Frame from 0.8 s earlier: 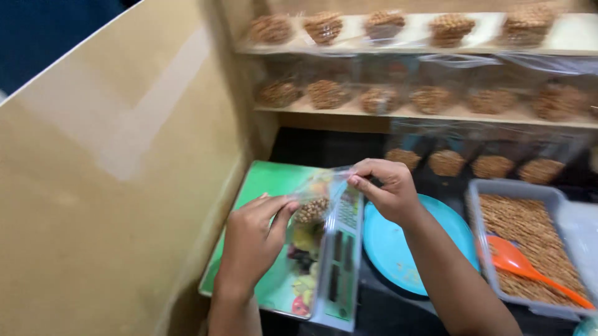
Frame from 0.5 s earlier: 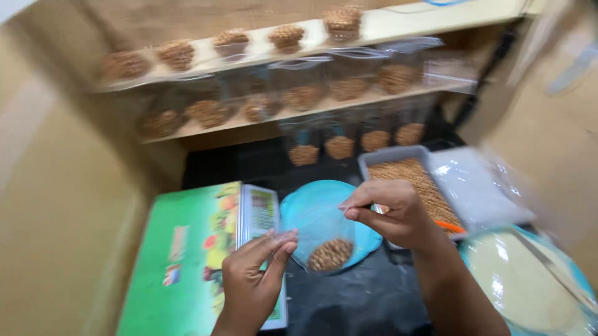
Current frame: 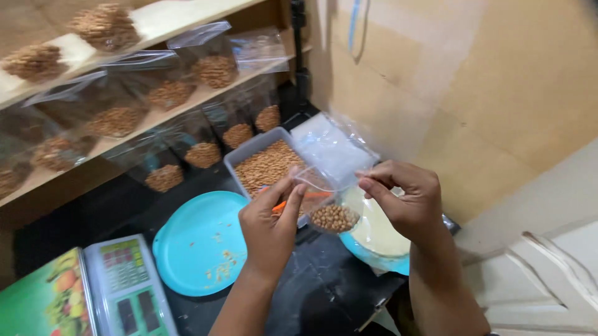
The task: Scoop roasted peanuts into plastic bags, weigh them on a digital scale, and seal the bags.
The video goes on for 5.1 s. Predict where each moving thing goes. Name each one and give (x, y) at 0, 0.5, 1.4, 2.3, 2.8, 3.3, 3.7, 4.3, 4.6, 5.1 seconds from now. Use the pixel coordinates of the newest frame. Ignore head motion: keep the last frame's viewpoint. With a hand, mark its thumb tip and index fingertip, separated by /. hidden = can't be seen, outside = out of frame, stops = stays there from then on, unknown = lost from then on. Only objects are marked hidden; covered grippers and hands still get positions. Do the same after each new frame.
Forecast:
clear zip bag with peanuts: (331, 202) (357, 179) (338, 174) (346, 186) (344, 183) (344, 183) (354, 185) stops
orange plastic scoop: (284, 203) (284, 203) (385, 211) (404, 200) (389, 192) (412, 176) (431, 150) (397, 155) (392, 154) (403, 146)
left hand: (301, 188)/(293, 171) (382, 216)/(326, 141) (361, 180)/(324, 144) (376, 209)/(328, 146) (372, 199)/(328, 150) (371, 201)/(330, 150) (380, 208)/(342, 152) (381, 208)/(342, 151) (382, 210)/(342, 153) (377, 207)/(339, 151)
right hand: (363, 183)/(363, 178) (382, 183)/(383, 175) (406, 220)/(404, 213) (420, 213)/(415, 207) (405, 200)/(399, 195) (424, 191)/(421, 182) (453, 176)/(455, 164) (418, 185)/(421, 169) (415, 185)/(417, 168) (421, 174)/(426, 161)

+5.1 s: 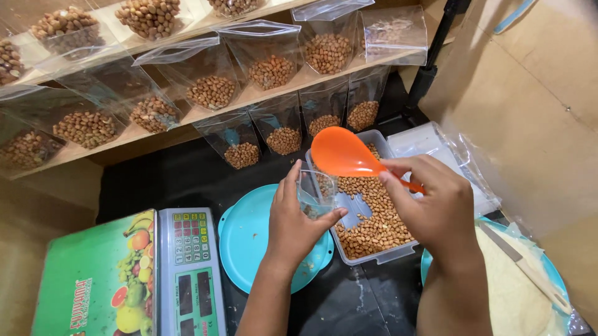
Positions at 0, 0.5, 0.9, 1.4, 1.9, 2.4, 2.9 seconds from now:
orange plastic scoop: (355, 159) (363, 206) (353, 213) (348, 195) (367, 180) (394, 157) (383, 162)
left hand: (347, 214)/(298, 161) (343, 209)/(297, 160) (342, 209)/(295, 161) (342, 210)/(296, 162) (337, 202)/(289, 163) stops
right hand: (384, 177)/(386, 162) (387, 207)/(382, 201) (374, 211)/(373, 209) (363, 198)/(364, 194) (390, 187)/(387, 180) (427, 170)/(429, 159) (412, 172)/(411, 165)

